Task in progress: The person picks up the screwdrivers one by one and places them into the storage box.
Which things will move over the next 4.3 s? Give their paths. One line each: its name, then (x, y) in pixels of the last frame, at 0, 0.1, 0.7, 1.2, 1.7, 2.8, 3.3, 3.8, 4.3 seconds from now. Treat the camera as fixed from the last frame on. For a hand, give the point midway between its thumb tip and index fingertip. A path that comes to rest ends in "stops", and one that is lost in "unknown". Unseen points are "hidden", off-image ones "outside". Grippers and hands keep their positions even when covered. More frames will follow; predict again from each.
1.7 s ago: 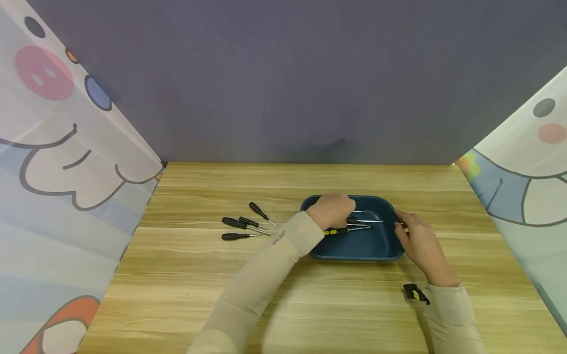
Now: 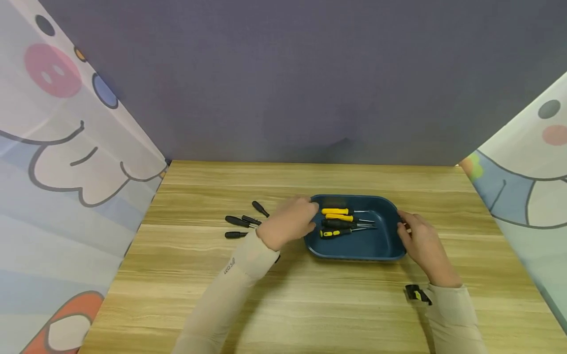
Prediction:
slim black screwdriver: (242, 234) (242, 234) (242, 234) (242, 234) (245, 234) (249, 230) (270, 220) (318, 207) (353, 204)
left hand: (314, 225) (308, 227) (264, 237) (235, 240) (234, 239) (237, 237) (259, 226) (308, 210) (343, 207)

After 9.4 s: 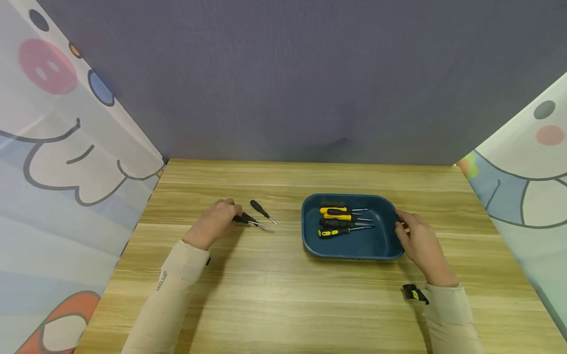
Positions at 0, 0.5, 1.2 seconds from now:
thick black-handled screwdriver: (247, 221) (266, 215) (323, 206)
left hand: (234, 223) (251, 221) (304, 212)

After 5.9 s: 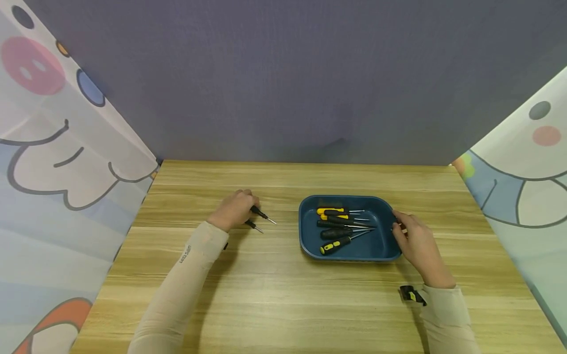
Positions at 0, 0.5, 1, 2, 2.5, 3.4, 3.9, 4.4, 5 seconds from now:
small black screwdriver with contoured handle: (261, 213) (266, 209) (269, 204) (340, 207) (350, 215) (347, 218) stops
left hand: (253, 217) (252, 213) (254, 212) (328, 211) (344, 216) (339, 217) (320, 216) (293, 217) (252, 216)

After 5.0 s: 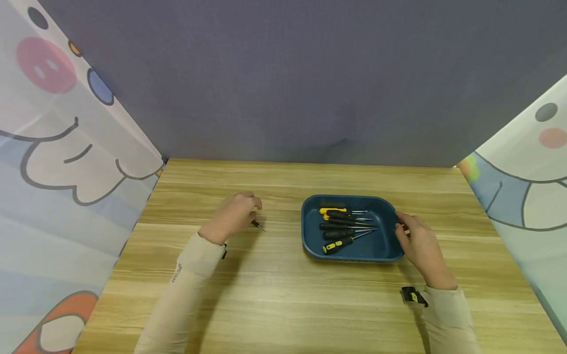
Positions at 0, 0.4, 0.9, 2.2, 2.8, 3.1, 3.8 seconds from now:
short black screwdriver: (254, 223) (253, 222) (254, 221) (286, 204) (337, 204) (355, 205) (358, 211)
left hand: (255, 214) (244, 218) (245, 223) (273, 209) (325, 206) (342, 207) (345, 212)

